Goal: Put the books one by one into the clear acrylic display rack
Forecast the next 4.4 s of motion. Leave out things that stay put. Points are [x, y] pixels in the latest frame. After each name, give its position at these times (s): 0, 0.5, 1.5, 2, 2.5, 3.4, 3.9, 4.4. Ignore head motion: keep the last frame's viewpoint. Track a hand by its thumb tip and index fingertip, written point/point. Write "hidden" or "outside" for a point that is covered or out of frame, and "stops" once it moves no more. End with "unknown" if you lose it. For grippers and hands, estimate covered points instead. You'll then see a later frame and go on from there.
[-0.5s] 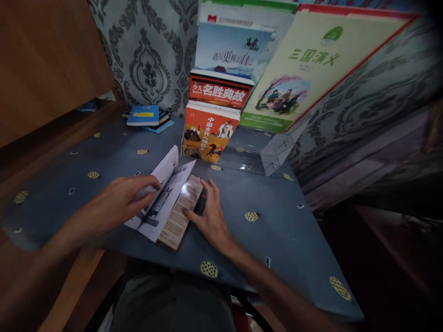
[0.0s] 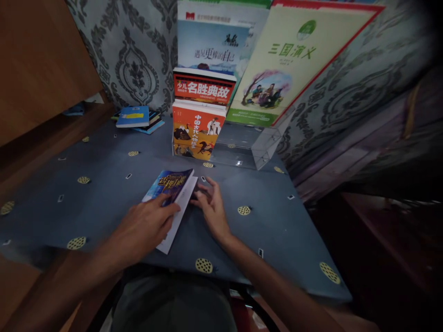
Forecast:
dark blue paperback book with gold title: [169, 205] [167, 210] [172, 195] [169, 195] [167, 201] [159, 207] [161, 208] [167, 210]
right hand: [196, 191]/[203, 178] [187, 185]/[191, 181] [190, 176]/[185, 179] [192, 177]/[181, 188] [191, 179]/[185, 194] [183, 185]/[176, 186] [176, 187]/[169, 191] [169, 202]/[175, 171]

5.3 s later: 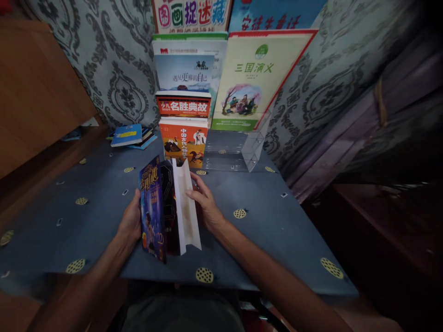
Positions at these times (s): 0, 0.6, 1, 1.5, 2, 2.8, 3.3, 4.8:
dark blue paperback book with gold title: [166, 208] [165, 209] [165, 210] [166, 209] [164, 210] [160, 213] [159, 215] [158, 202]
left hand: [142, 191]/[157, 191] [147, 193]/[142, 187] [183, 218]/[176, 197] [167, 214]/[178, 198] [156, 213]/[166, 199] [176, 234]/[184, 220] unknown
right hand: [185, 191]/[185, 174] [184, 192]/[184, 179] [183, 193]/[184, 183] [182, 193]/[184, 184] [175, 202]/[180, 186] [179, 195]/[175, 194] [175, 200]/[178, 183] [165, 218]/[164, 213]

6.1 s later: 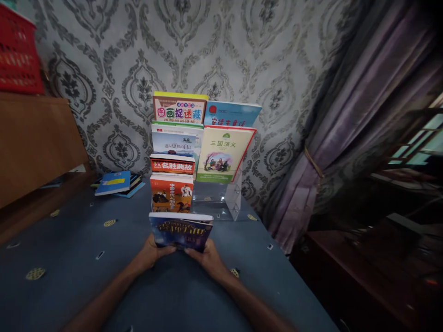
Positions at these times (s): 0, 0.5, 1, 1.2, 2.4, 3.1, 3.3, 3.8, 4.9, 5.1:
dark blue paperback book with gold title: [181, 231] [185, 230] [173, 234] [177, 232] [176, 232] [171, 261] [171, 263] stops
left hand: [177, 248]/[175, 239] [176, 246]/[177, 241] [174, 248]/[176, 243] [174, 249]/[176, 243] [162, 241]/[160, 230] [186, 294]/[186, 259] [186, 290]/[186, 261] [185, 289]/[188, 262] outside/[165, 297] outside/[158, 309]
right hand: [183, 249]/[181, 242] [191, 236]/[202, 207] [158, 224]/[160, 224] [180, 220]/[180, 220] [206, 229]/[204, 224] [199, 261]/[207, 266] [207, 270]/[208, 267] [206, 281]/[200, 277] [207, 288]/[197, 279] [207, 289]/[197, 279]

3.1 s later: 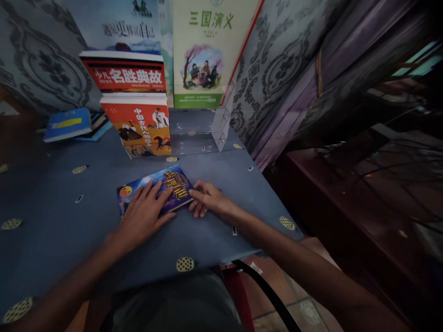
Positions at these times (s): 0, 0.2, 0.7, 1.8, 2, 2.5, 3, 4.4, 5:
dark blue paperback book with gold title: [156, 194] [156, 195] [156, 195] [155, 197] [154, 197] [156, 199] [156, 202] [156, 186] [181, 171]
left hand: [174, 214]/[172, 190] [174, 211]/[173, 191] [173, 211]/[174, 192] [133, 245]/[154, 220] [135, 248]/[149, 228] [152, 190]/[150, 172] [152, 197]/[142, 188] [139, 179]/[135, 183] [164, 172]/[159, 174]
right hand: [184, 189]/[192, 192] [192, 195]/[194, 192] [191, 203]/[186, 201] [192, 207]/[183, 203] [193, 208]/[183, 202] [192, 210]/[184, 204] [184, 199]/[189, 197] [170, 190]/[170, 192] [201, 170]/[191, 166]

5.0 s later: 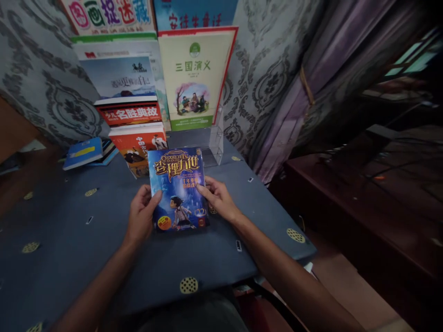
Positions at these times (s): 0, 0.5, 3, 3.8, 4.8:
dark blue paperback book with gold title: [179, 188] [188, 193] [203, 104] [203, 113] [199, 120]
left hand: [163, 190]/[159, 192] [173, 197]/[174, 187] [185, 123]/[180, 115] [187, 127]/[184, 118] [186, 131]/[181, 123]
right hand: [196, 186]/[189, 182] [207, 187]/[197, 182] [223, 108]/[218, 105] [218, 116]/[214, 112] [216, 123]/[215, 113]

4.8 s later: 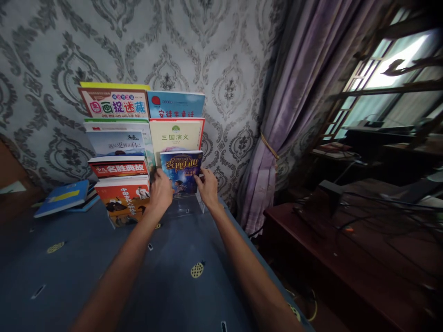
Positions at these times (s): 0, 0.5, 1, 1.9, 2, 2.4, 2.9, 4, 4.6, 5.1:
left hand: [169, 181]/[165, 174] [168, 180]/[165, 173] [168, 180]/[165, 172] [170, 183]/[167, 173] [170, 184]/[167, 174] [170, 185]/[168, 176] [168, 185]/[167, 177] [188, 191]/[191, 180] [177, 210]/[184, 196] [149, 256]/[161, 243]
right hand: [195, 175]/[194, 167] [198, 175]/[195, 164] [201, 174]/[195, 165] [204, 173]/[197, 165] [204, 172]/[197, 166] [202, 174]/[199, 170] [199, 173]/[198, 166] [191, 176]/[189, 179] [189, 178]/[186, 180] [188, 180]/[186, 183]

